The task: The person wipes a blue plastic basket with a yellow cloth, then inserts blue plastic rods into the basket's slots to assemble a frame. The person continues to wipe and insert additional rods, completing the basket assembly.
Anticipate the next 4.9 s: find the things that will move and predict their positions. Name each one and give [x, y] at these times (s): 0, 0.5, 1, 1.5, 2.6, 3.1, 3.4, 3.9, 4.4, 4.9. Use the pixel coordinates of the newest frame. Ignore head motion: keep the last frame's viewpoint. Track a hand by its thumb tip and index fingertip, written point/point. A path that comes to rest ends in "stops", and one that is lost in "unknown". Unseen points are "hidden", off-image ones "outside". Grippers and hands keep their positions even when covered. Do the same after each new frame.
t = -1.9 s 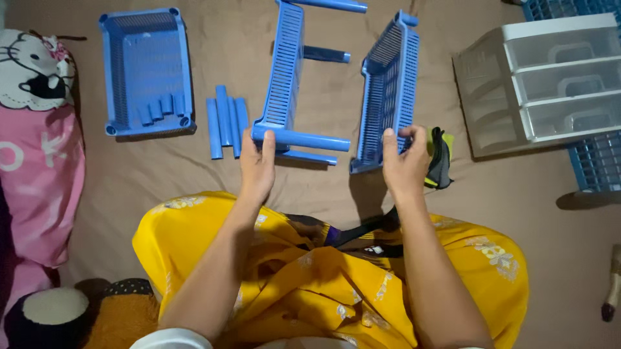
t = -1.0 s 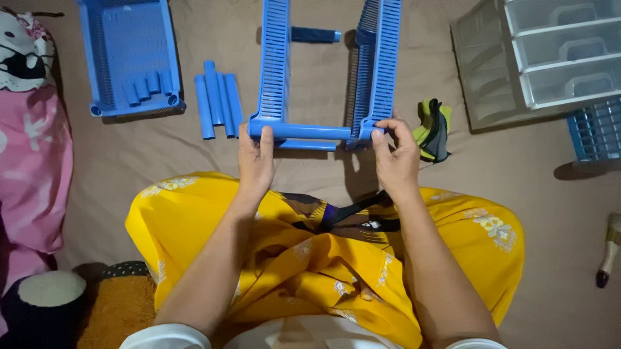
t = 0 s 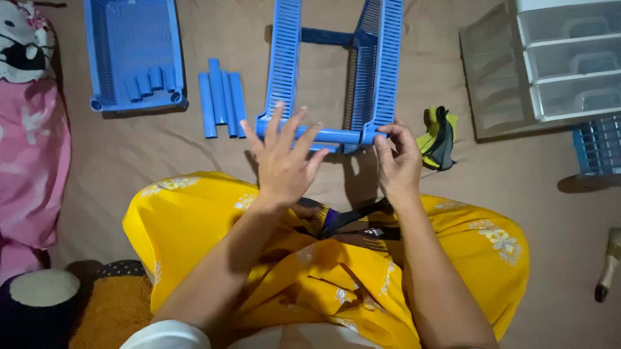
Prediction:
blue slotted basket with attached rods: [285, 58] [283, 60] [281, 64] [280, 67] [282, 69] [284, 70] stops
left hand: [325, 155]/[318, 129] [328, 149]/[322, 127] [329, 147]/[322, 125] [331, 146]/[324, 126] [336, 144]/[330, 123] [281, 122]/[273, 106] [289, 129]/[282, 123] [298, 138]/[285, 126] stops

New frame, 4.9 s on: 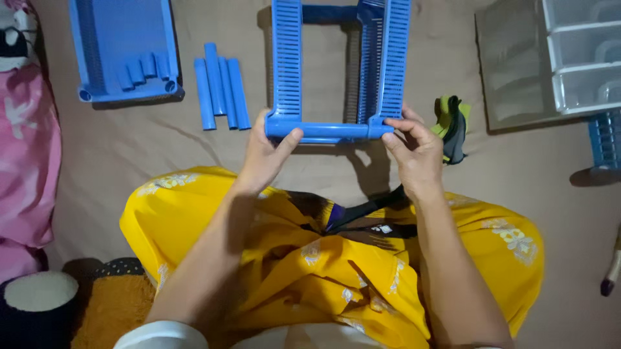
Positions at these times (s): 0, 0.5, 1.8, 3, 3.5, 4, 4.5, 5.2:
blue slotted basket with attached rods: [287, 58] [293, 49] [295, 42] [294, 47] [296, 44] [296, 44] [294, 47] [291, 49]
blue slotted plastic basket: [385, 62] [396, 53] [420, 63] [426, 64] [428, 62] [427, 63] [426, 64] [420, 65]
left hand: [298, 131]/[286, 122] [300, 131]/[294, 117] [382, 146]/[372, 106] [397, 140]/[389, 111] [344, 133]/[325, 95] [349, 132]/[329, 105] stops
right hand: [384, 136]/[387, 122] [391, 133]/[391, 125] [374, 136]/[414, 105] [390, 137]/[462, 76] [398, 139]/[444, 100] [399, 137]/[442, 113] stops

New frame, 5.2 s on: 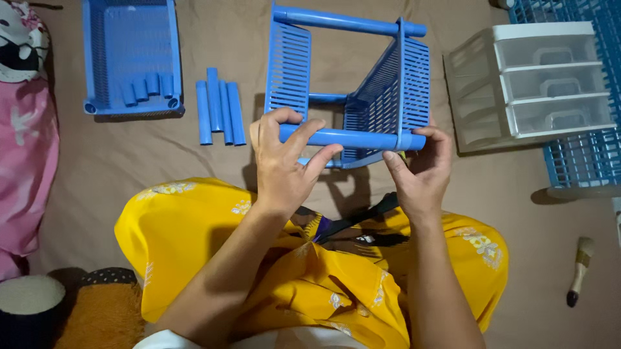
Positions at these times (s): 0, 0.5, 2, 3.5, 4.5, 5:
blue slotted plastic basket: [398, 93] [396, 93] [402, 90] [410, 95] [381, 89] [383, 93]
left hand: [338, 149]/[321, 125] [336, 148]/[319, 124] [335, 149]/[293, 103] [301, 123]/[299, 109] [366, 118]/[377, 90] [303, 109]/[270, 70]
right hand: [384, 154]/[417, 131] [384, 156]/[417, 132] [401, 144]/[423, 125] [424, 91]/[438, 64] [365, 132]/[401, 89] [368, 146]/[402, 105]

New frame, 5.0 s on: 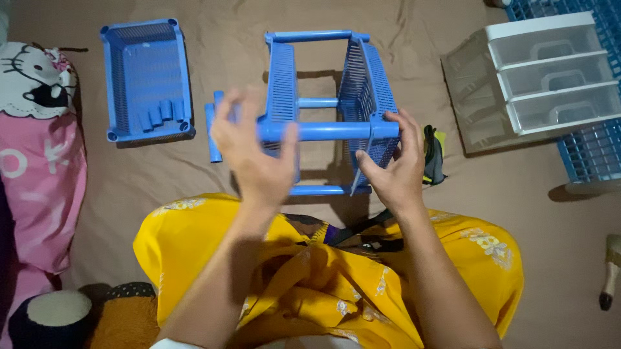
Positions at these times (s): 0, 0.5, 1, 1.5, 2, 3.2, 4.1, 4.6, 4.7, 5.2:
blue slotted basket with attached rods: [280, 97] [284, 104] [287, 108] [285, 106] [287, 104] [267, 85] stops
blue slotted plastic basket: [369, 105] [367, 109] [366, 113] [364, 110] [369, 108] [372, 92] stops
left hand: [292, 124]/[258, 92] [281, 133]/[274, 109] [282, 125]/[295, 127] [301, 148]/[296, 134] [301, 148]/[298, 135] [294, 162]/[239, 137] [357, 150]/[349, 128] [362, 147]/[350, 127] [361, 148]/[350, 129] [331, 155]/[308, 114]
right hand: [360, 154]/[388, 114] [407, 118]/[387, 111] [390, 118]/[379, 112] [387, 121]/[380, 112] [380, 124]/[383, 112] [350, 148]/[386, 114] [359, 147]/[405, 99] stops

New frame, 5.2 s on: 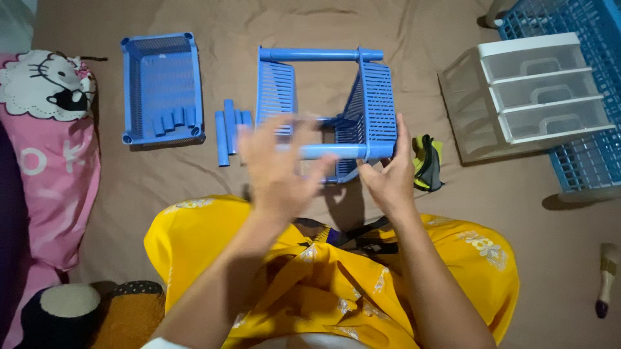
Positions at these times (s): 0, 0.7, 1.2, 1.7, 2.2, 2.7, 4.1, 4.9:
blue slotted basket with attached rods: [277, 101] [279, 108] [284, 112] [289, 123] [300, 97] [345, 87] [350, 93] [355, 98]
blue slotted plastic basket: [372, 109] [371, 112] [373, 119] [380, 128] [383, 137] [348, 168] [283, 121] [283, 115]
left hand: [331, 165]/[310, 126] [280, 100]/[287, 95] [299, 116]/[297, 109] [302, 137]/[299, 120] [318, 155]/[318, 128] [327, 158]/[339, 153] [285, 158]/[277, 140] [288, 151]/[276, 131]
right hand: [357, 159]/[399, 113] [413, 77]/[381, 70] [400, 86]/[378, 86] [406, 112]/[401, 100] [380, 136]/[404, 117] [361, 163]/[366, 155] [344, 169]/[349, 164] [381, 150]/[372, 147]

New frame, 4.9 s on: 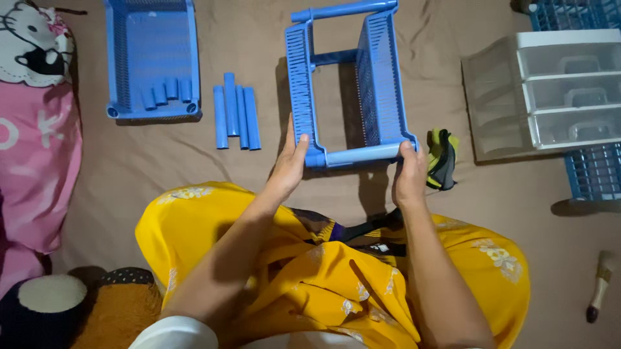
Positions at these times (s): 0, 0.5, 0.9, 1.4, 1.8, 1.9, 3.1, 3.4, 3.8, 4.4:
blue slotted basket with attached rods: [384, 82] [410, 98] [348, 165] [348, 173] [346, 173] [346, 173] [362, 157] [366, 153] [368, 158] hidden
blue slotted plastic basket: [303, 95] [346, 65] [343, 70] [351, 87] [352, 85] [352, 85] [386, 98] [368, 90] [369, 96] [362, 77]
yellow and gray cloth: [441, 159] [441, 159] [441, 159] [441, 159] [441, 159] [446, 149] [392, 192] [444, 160] [443, 173] [443, 173]
left hand: [306, 136]/[293, 112] [284, 124]/[270, 108] [296, 122]/[295, 99] [305, 134]/[307, 117] [302, 136]/[312, 128] [303, 136]/[314, 130] [296, 94]/[304, 90] [281, 68]/[275, 54] [304, 147]/[303, 143] [347, 146]/[319, 111]
right hand: [407, 142]/[397, 137] [431, 145]/[405, 131] [395, 150]/[379, 151] [397, 125]/[400, 116] [431, 129]/[440, 126] [436, 140]/[460, 133] [387, 175]/[390, 179] [450, 140]/[449, 150] [476, 101]/[454, 105] [366, 156]/[359, 149]

